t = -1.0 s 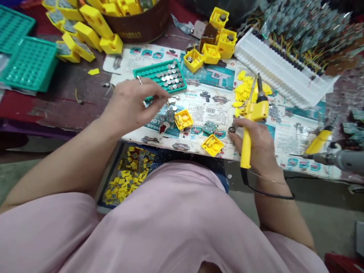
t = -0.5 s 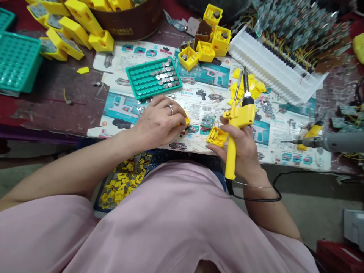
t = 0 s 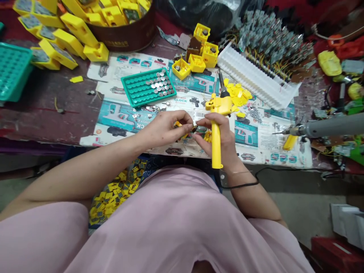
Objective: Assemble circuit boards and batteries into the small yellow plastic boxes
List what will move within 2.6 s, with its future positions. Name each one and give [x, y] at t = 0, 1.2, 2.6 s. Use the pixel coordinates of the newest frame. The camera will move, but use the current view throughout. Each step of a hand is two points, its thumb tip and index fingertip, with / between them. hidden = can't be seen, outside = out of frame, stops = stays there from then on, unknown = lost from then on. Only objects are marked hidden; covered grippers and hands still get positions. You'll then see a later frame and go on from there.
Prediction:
yellow soldering iron: [217, 115] [273, 148] [248, 150]
small round black buzzer: [194, 127] [202, 116] [201, 115]
left hand: [192, 127]/[189, 129] [195, 118]/[194, 123] [192, 121]/[188, 126]
right hand: [195, 135]/[205, 119] [251, 144]/[267, 120] [228, 144]/[232, 142]

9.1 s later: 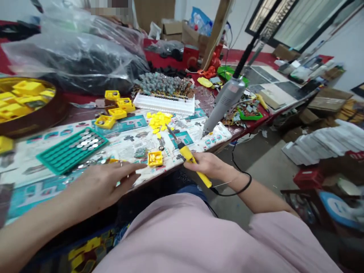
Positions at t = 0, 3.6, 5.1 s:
yellow soldering iron: [192, 160] [248, 108] hidden
left hand: [133, 171]/[149, 165] [177, 145]/[184, 145] [125, 141]/[128, 143]
right hand: [192, 164]/[184, 165] [238, 106]/[241, 103] unknown

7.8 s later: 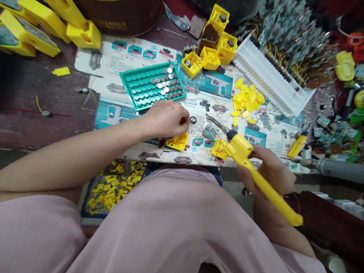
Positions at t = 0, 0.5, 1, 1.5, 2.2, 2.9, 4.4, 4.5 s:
yellow soldering iron: hidden [235, 170] [245, 170] [237, 170] [244, 173] [237, 172] [242, 172] [244, 172]

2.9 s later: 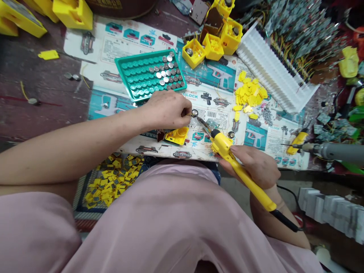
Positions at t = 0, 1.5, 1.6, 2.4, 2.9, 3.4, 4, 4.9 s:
yellow soldering iron: [239, 167] [243, 167] [246, 167] [231, 167] [235, 169] [247, 166] [250, 159] [261, 159]
right hand: [222, 159]/[229, 150] [226, 158]/[233, 151] [225, 158]/[234, 152] [217, 159]/[222, 159] [221, 160]/[226, 159] [226, 159]/[234, 158] [232, 150]/[243, 140] [236, 151]/[258, 132]

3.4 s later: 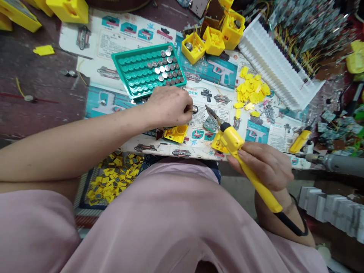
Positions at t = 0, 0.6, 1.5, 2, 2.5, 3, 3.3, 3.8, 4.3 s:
yellow soldering iron: [247, 165] [250, 158] [261, 157] [251, 161] [221, 108] [205, 102] [216, 102] [279, 174] [236, 170]
left hand: [186, 113]/[184, 114] [186, 112]/[184, 113] [183, 111]/[183, 111] [182, 112]/[182, 113] [185, 105]/[185, 107] [180, 108]/[183, 109] [186, 112]/[187, 114] [192, 113]/[191, 118] [194, 114]/[192, 118]
right hand: [226, 157]/[234, 156] [231, 149]/[243, 138] [236, 150]/[259, 130] [229, 156]/[254, 141] [208, 112]/[204, 103] [199, 111]/[191, 101] [207, 112]/[199, 102] [252, 168]/[286, 137] [220, 162]/[225, 160]

